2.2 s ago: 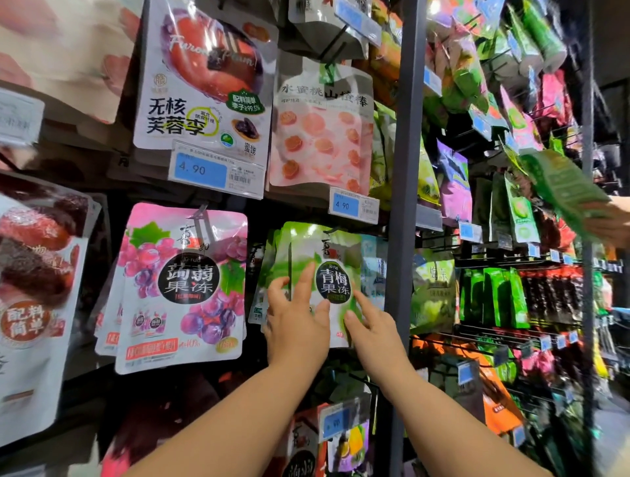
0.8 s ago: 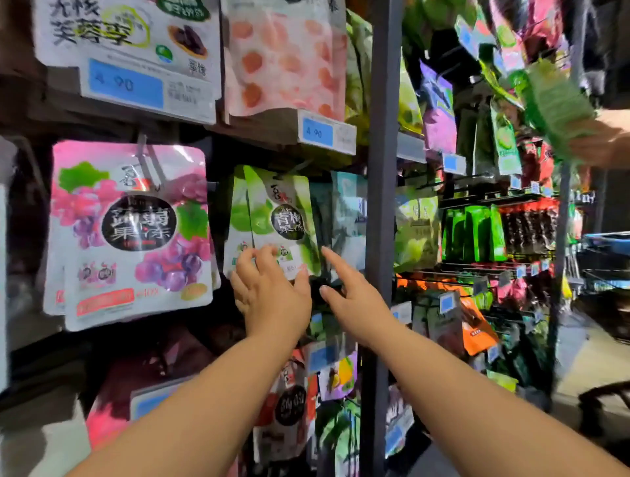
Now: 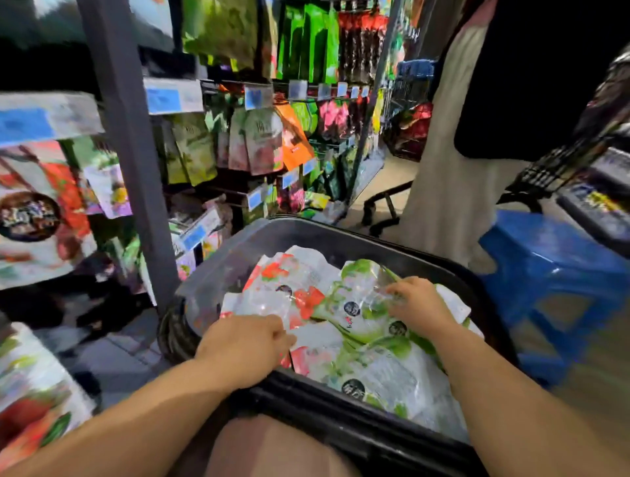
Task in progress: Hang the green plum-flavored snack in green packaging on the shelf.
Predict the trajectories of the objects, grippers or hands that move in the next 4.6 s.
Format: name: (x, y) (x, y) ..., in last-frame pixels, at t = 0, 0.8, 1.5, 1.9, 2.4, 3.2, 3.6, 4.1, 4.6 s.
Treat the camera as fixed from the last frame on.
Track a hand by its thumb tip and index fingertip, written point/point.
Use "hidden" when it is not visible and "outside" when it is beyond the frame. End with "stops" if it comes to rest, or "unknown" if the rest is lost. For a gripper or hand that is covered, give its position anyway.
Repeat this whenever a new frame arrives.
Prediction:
green plum jelly pouch: (404, 320) (405, 318) (375, 276) (335, 308) (335, 296) (314, 292) (283, 275) stops
green plum jelly pouch: hidden hidden hidden hidden hidden hidden (413, 319) (409, 307) (413, 271)
left hand: (297, 327)/(276, 336) (297, 327)/(269, 347) (303, 331)/(278, 340) (302, 358)/(317, 323) (300, 371)/(322, 321) (316, 331)/(312, 301) (287, 312)/(285, 287) (284, 312)/(285, 287) (289, 309)/(285, 283)
right hand: (386, 310)/(384, 296) (405, 276)/(404, 290) (415, 225)/(412, 248) (361, 231)/(347, 242) (369, 238)/(358, 251) (326, 268)/(336, 254) (393, 295)/(412, 277) (413, 272)/(429, 279) (454, 239)/(461, 252)

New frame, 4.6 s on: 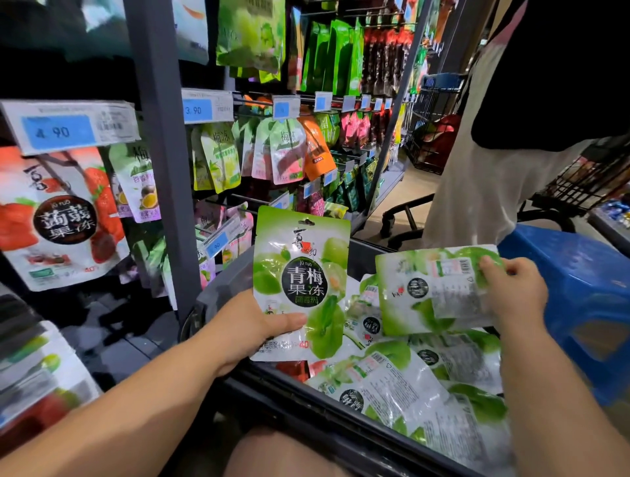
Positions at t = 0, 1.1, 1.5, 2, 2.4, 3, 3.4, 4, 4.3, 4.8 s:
green plum jelly pouch: (300, 285) (297, 284) (292, 280) (273, 256) (213, 197) outside hidden hidden hidden outside
green plum jelly pouch: (438, 288) (381, 316) (373, 287) (368, 235) (298, 192) outside outside outside outside outside
left hand: (310, 323)/(306, 296) (302, 321)/(301, 295) (299, 315)/(297, 289) (290, 290)/(287, 267) (271, 239)/(259, 219) (18, 63)/outside outside unknown
right hand: (484, 256)/(491, 271) (364, 351)/(369, 296) (385, 297)/(383, 296) (391, 249)/(371, 250) (308, 260)/(303, 230) (122, 96)/(184, 55) outside outside outside outside

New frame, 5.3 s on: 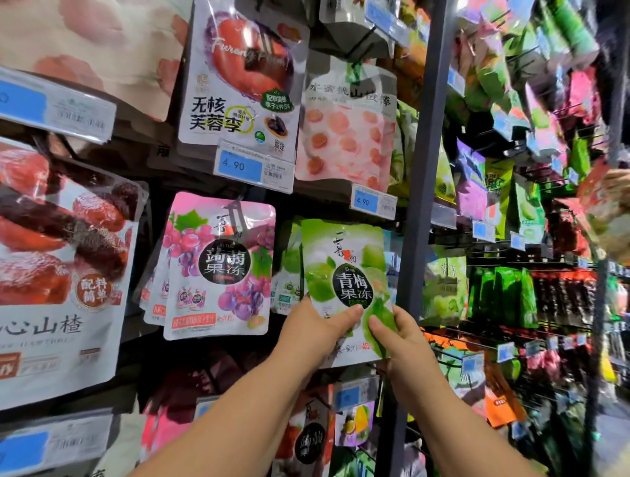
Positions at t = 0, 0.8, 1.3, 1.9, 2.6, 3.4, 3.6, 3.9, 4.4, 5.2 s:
green plum jelly pouch: (348, 287) (356, 265) (359, 265) (337, 267) (321, 267) (347, 327) stops
green plum jelly pouch: (332, 256) (312, 236) (312, 236) hidden hidden hidden hidden hidden hidden hidden
left hand: (364, 307)/(350, 299) (360, 279)/(315, 240) (366, 280)/(319, 233) (352, 289)/(320, 249) (322, 294)/(295, 258) outside outside outside outside outside
right hand: (368, 321)/(365, 304) (372, 286)/(387, 267) (379, 285)/(395, 264) (353, 285)/(369, 267) (334, 299)/(352, 283) outside outside outside outside outside

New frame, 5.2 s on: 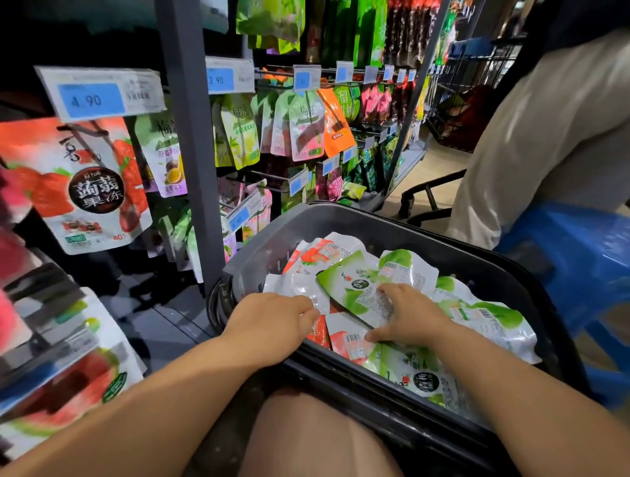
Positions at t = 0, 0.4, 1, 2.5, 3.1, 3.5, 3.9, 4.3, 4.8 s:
green plum jelly pouch: (361, 287) (374, 267) (335, 256) (303, 253) (301, 248) (304, 251) (319, 249) (279, 205) (110, 108)
green plum jelly pouch: (406, 272) (406, 272) (406, 272) (394, 275) (393, 290) (388, 306) (390, 289) (358, 239) (197, 143)
left hand: (317, 304)/(304, 317) (321, 308)/(306, 317) (335, 287)/(334, 265) (308, 276)/(308, 258) (309, 275)/(305, 254) (311, 279)/(307, 258) (318, 288)/(314, 265) (316, 262)/(307, 235) (244, 213)/(237, 194)
right hand: (363, 337)/(379, 285) (383, 277)/(380, 272) (345, 277)/(346, 259) (406, 274)/(410, 282) (419, 245)/(418, 249) (390, 287)/(408, 272) (410, 241)/(424, 252) (369, 154)/(379, 165) (254, 49)/(280, 63)

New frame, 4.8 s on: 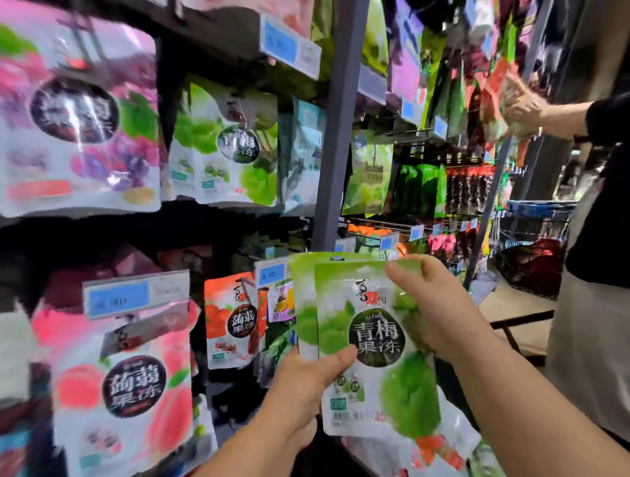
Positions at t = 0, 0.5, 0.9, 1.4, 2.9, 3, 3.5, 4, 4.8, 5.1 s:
green plum jelly pouch: (307, 300) (251, 221) (220, 172) (168, 134) (154, 144) (153, 147) (183, 151) (227, 149) (271, 126) (258, 128)
green plum jelly pouch: (377, 346) (329, 254) (314, 167) (272, 112) (261, 123) (257, 130) (252, 132) (190, 114) stops
left hand: (363, 362)/(351, 342) (323, 259)/(303, 252) (265, 223)/(250, 200) (205, 182)/(189, 180) (197, 191)/(178, 172) (195, 190)/(175, 172) (214, 192)/(205, 184) (251, 188)/(247, 167) (274, 149)/(256, 138) (260, 147)/(208, 103)
right hand: (379, 263)/(388, 263) (326, 316)/(329, 272) (324, 215)/(330, 197) (283, 148)/(289, 144) (282, 142)/(279, 145) (276, 150)/(279, 150) (273, 179)/(292, 176) (262, 197)/(260, 183) (292, 163)/(290, 152) (274, 146)/(296, 133)

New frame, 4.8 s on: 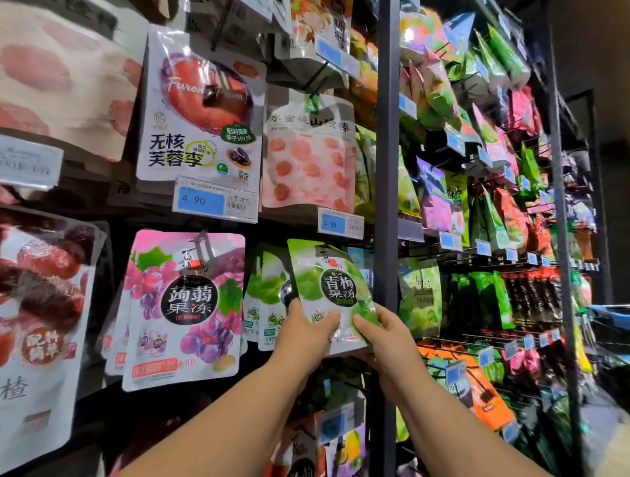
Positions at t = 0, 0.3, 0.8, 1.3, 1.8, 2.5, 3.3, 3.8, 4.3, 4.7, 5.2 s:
green plum jelly pouch: (333, 293) (322, 294) (297, 294) (299, 296) (304, 293) hidden hidden hidden hidden hidden hidden
left hand: (336, 310)/(320, 300) (324, 308)/(282, 275) (294, 314)/(282, 280) (299, 329)/(280, 301) outside outside outside outside outside stops
right hand: (351, 318)/(348, 306) (336, 309)/(352, 286) (303, 316)/(320, 299) (313, 331)/(331, 312) outside outside outside outside outside outside outside

